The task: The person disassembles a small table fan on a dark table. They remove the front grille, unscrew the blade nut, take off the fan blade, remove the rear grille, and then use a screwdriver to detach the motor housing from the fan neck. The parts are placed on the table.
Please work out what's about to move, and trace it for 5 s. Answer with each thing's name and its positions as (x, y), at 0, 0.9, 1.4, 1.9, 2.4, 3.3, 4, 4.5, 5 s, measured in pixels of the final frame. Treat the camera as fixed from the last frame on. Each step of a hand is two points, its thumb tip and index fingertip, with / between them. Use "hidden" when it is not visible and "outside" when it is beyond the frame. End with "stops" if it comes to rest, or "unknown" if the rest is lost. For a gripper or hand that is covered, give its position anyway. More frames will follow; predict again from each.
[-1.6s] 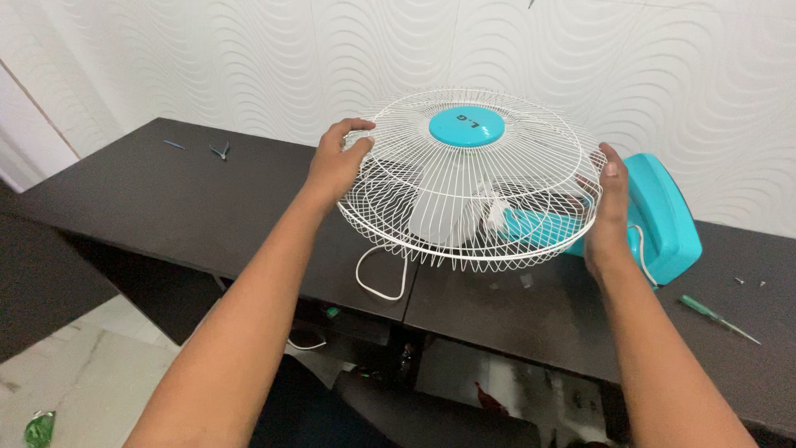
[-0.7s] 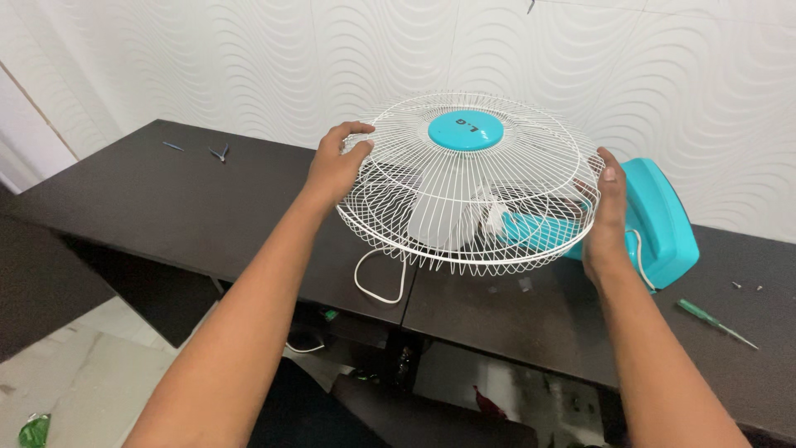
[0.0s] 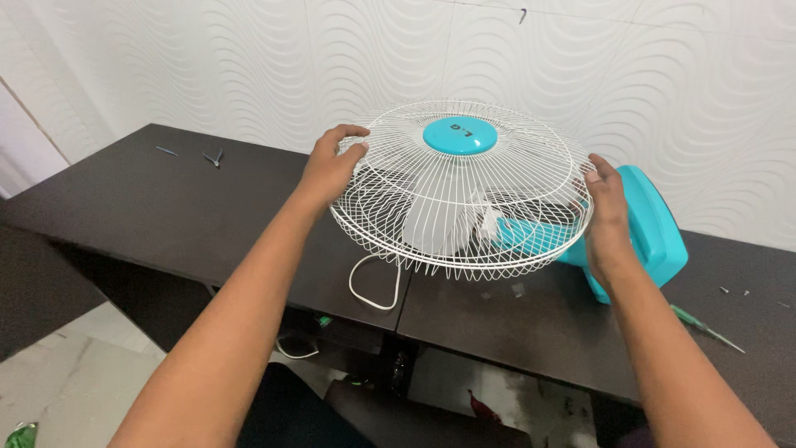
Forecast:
white wire front grille with teal cap: (460, 165) (463, 164) (463, 163) (464, 162) (464, 163) (463, 162) (464, 150) (433, 141) (400, 145)
left hand: (364, 147)/(368, 136) (366, 145)/(369, 133) (367, 144)/(369, 133) (365, 143)/(368, 132) (367, 137)/(368, 130) (367, 119)/(374, 120) (363, 107)/(369, 99) (319, 125)/(315, 98) (274, 135)/(279, 114)
right hand: (591, 173)/(590, 155) (597, 175)/(593, 154) (596, 175)/(592, 155) (599, 174)/(592, 155) (597, 175)/(591, 157) (598, 172)/(594, 157) (604, 167)/(602, 147) (562, 147)/(561, 149) (524, 145)/(520, 138)

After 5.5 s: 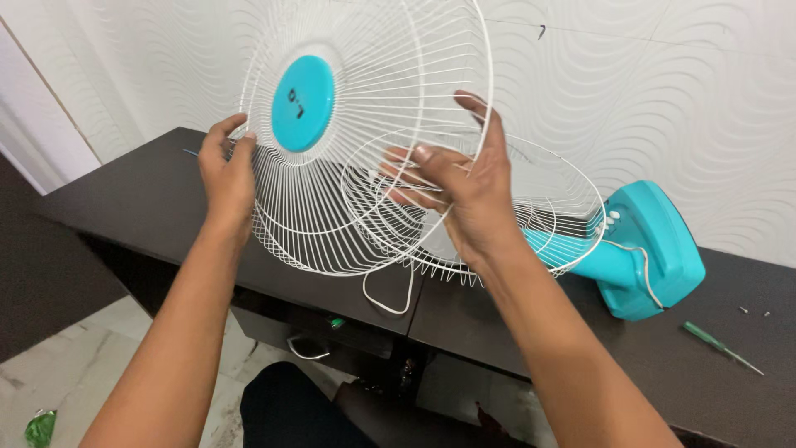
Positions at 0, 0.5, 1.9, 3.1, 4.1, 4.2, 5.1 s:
white wire front grille with teal cap: (346, 127) (210, 175) (272, 199) stops
left hand: (249, 140)/(244, 122) (139, 174)/(199, 161) (220, 226)/(139, 217) (481, 208)/(460, 153) (475, 208)/(461, 155) (475, 207)/(461, 154) (474, 216)/(460, 158)
right hand: (417, 151)/(456, 98) (292, 281)/(268, 220) (468, 216)/(467, 188) (473, 167)/(480, 155) (468, 167)/(482, 161) (469, 167)/(481, 159) (466, 172)/(488, 166)

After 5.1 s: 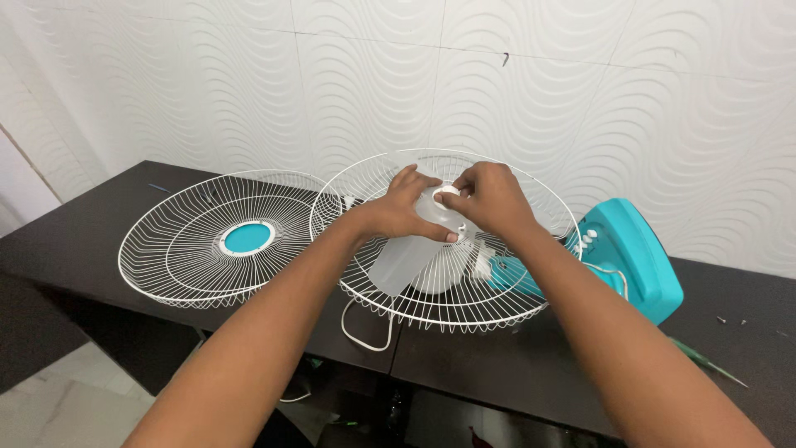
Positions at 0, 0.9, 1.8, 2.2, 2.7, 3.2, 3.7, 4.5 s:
left hand: (450, 245)/(434, 184) (444, 201)/(437, 189) (449, 207)/(438, 185) (447, 199)/(437, 172) (446, 194)/(437, 167) (440, 190)/(437, 172) (446, 199)/(435, 169) (439, 188)/(437, 168)
right hand: (439, 200)/(461, 192) (457, 196)/(454, 190) (457, 185)/(457, 191) (463, 178)/(463, 192) (460, 177)/(466, 195) (462, 192)/(461, 195) (461, 194)/(454, 192) (462, 187)/(461, 191)

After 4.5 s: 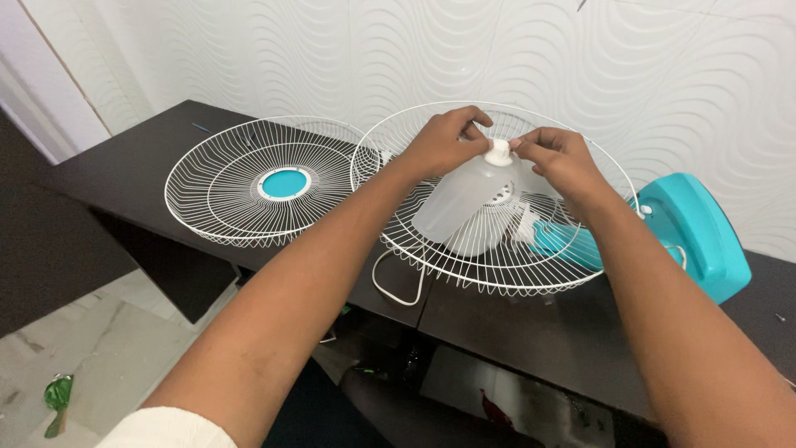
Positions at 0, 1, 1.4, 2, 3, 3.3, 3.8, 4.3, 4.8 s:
left hand: (489, 147)/(488, 125) (494, 161)/(482, 128) (486, 149)/(486, 128) (496, 174)/(484, 142) (491, 170)/(484, 145) (493, 173)/(483, 143) (482, 157)/(477, 143) (486, 164)/(484, 142) (485, 155)/(490, 146)

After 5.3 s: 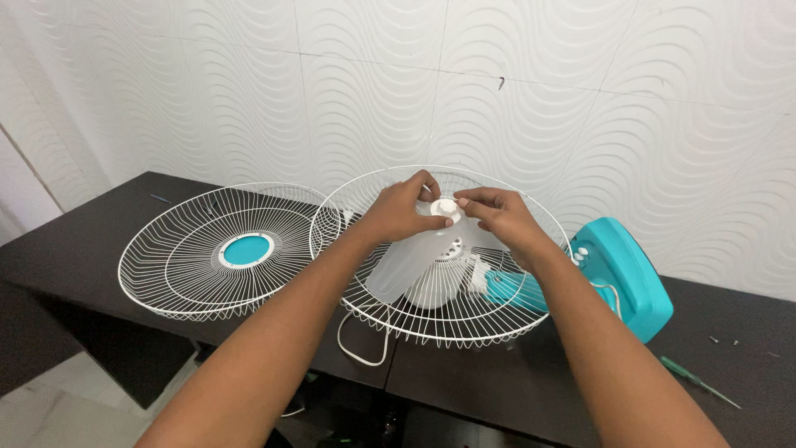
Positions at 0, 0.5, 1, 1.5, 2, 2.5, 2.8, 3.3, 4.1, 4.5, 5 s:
white plastic blade nut: (445, 209) (444, 209) (453, 202) (533, 182) (663, 231) (768, 277) (720, 342) (750, 362) stops
left hand: (448, 228)/(434, 194) (432, 203)/(434, 199) (449, 212)/(446, 192) (532, 209)/(525, 169) (687, 255)/(651, 211) (686, 307)/(671, 259) (667, 314)/(655, 268) (660, 316)/(653, 269) (603, 297)/(598, 262) (433, 227)/(415, 220) (436, 211)/(420, 225)
right hand: (463, 205)/(457, 204) (450, 216)/(454, 199) (451, 208)/(458, 199) (530, 194)/(536, 168) (673, 238)/(665, 229) (747, 284)/(763, 275) (702, 346)/(719, 339) (731, 368)/(749, 362) (724, 277)/(735, 261) (538, 220)/(534, 205) (457, 215)/(470, 193)

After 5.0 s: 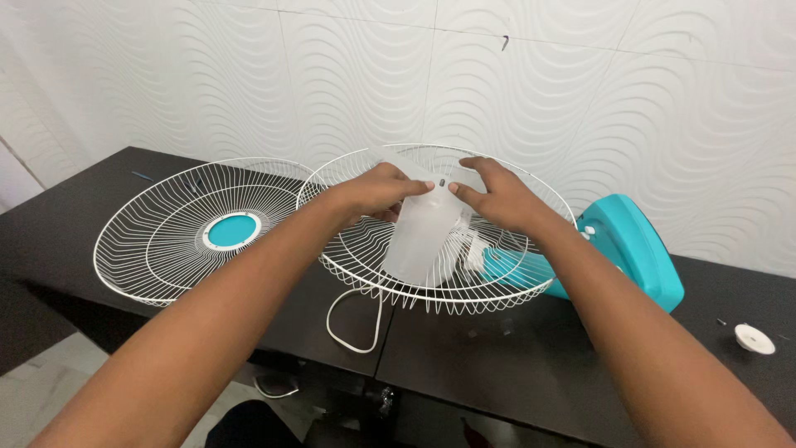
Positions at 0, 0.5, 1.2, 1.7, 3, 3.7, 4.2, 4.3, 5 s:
translucent three-wing fan blade: (439, 197) (436, 199) (430, 192) (409, 166) (221, 226) stops
left hand: (430, 185)/(414, 200) (427, 183)/(419, 199) (429, 185)/(425, 195) (397, 155)/(398, 164) (197, 221)/(193, 229) (341, 205)/(308, 152) (425, 249)/(416, 195) (423, 250)/(417, 193) (425, 228)/(432, 203)
right hand: (452, 189)/(466, 166) (438, 186)/(464, 191) (436, 191)/(462, 194) (424, 159)/(451, 162) (451, 211)/(457, 182) (443, 254)/(457, 222) (429, 232)/(440, 212) (431, 235)/(441, 210) (434, 229)/(444, 204)

